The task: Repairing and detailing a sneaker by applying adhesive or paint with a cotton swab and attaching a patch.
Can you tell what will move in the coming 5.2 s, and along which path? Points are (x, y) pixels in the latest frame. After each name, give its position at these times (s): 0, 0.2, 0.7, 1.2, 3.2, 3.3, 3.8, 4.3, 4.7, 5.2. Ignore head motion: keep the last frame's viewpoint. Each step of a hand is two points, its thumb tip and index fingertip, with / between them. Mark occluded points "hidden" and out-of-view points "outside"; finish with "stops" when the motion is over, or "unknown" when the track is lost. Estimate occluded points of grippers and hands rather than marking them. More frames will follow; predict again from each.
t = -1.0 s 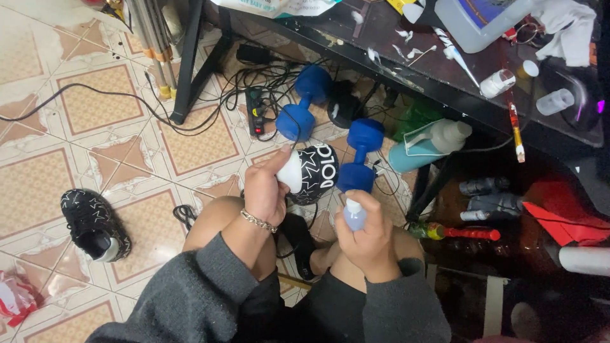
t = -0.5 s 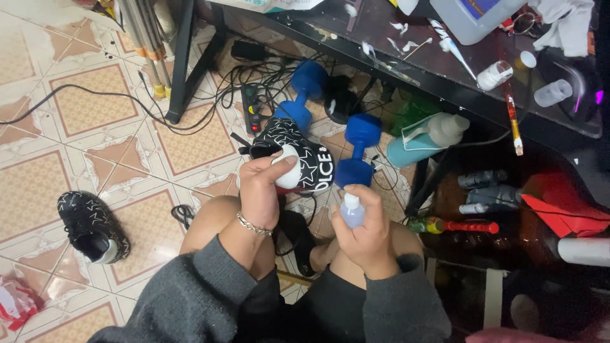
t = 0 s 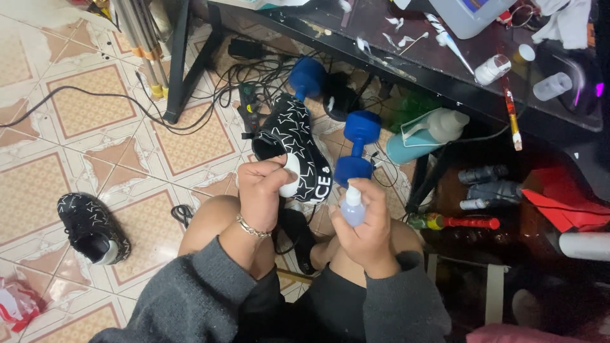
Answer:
black star-patterned sneaker with DOLCE lettering: (292, 152) (293, 151) (291, 152) (288, 164) (135, 193) stops
black star-patterned sneaker with GABBANA lettering: (92, 228) (92, 228) (92, 228) (92, 228) (90, 232) (92, 233) (132, 179) (303, 185) (298, 165) (290, 160)
small translucent spray bottle: (353, 208) (348, 211) (348, 211) (348, 218) (385, 185) (379, 185) (356, 186) (358, 204) (355, 203) (357, 211)
left hand: (297, 176)/(288, 187) (297, 177)/(287, 190) (294, 176)/(291, 181) (283, 157)/(283, 164) (120, 237)/(122, 240) (105, 225)/(112, 238) (127, 149)/(153, 155) (275, 141)/(293, 151) (279, 151)/(290, 155) (273, 170)/(278, 149)
right hand: (334, 206)/(348, 185) (331, 211)/(342, 189) (335, 212)/(344, 189) (339, 214)/(341, 199) (382, 180)/(375, 169) (372, 174)/(366, 163) (332, 194)/(359, 167) (345, 200)/(362, 188) (339, 198)/(355, 185) (335, 204)/(360, 195)

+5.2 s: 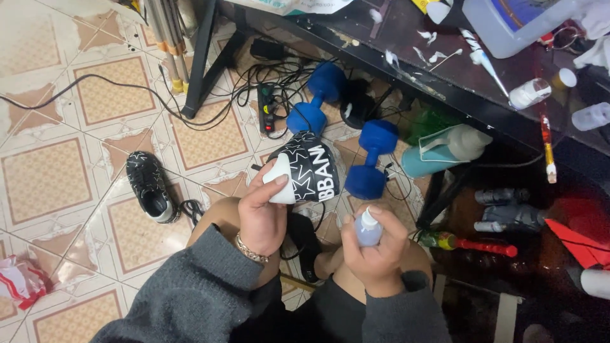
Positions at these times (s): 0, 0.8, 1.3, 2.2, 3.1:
black star-patterned sneaker with GABBANA lettering: (305, 171) (299, 157) (306, 164) (321, 247) (318, 242)
small translucent spray bottle: (368, 228) (378, 230) (389, 221) outside outside
left hand: (285, 178)/(293, 157) (302, 200)/(287, 196) (305, 198)/(281, 198) (340, 222)/(321, 224) (335, 212)/(332, 220)
right hand: (347, 218)/(373, 213) (353, 220)/(387, 218) (381, 222)/(412, 204) outside (486, 65)/(452, 62)

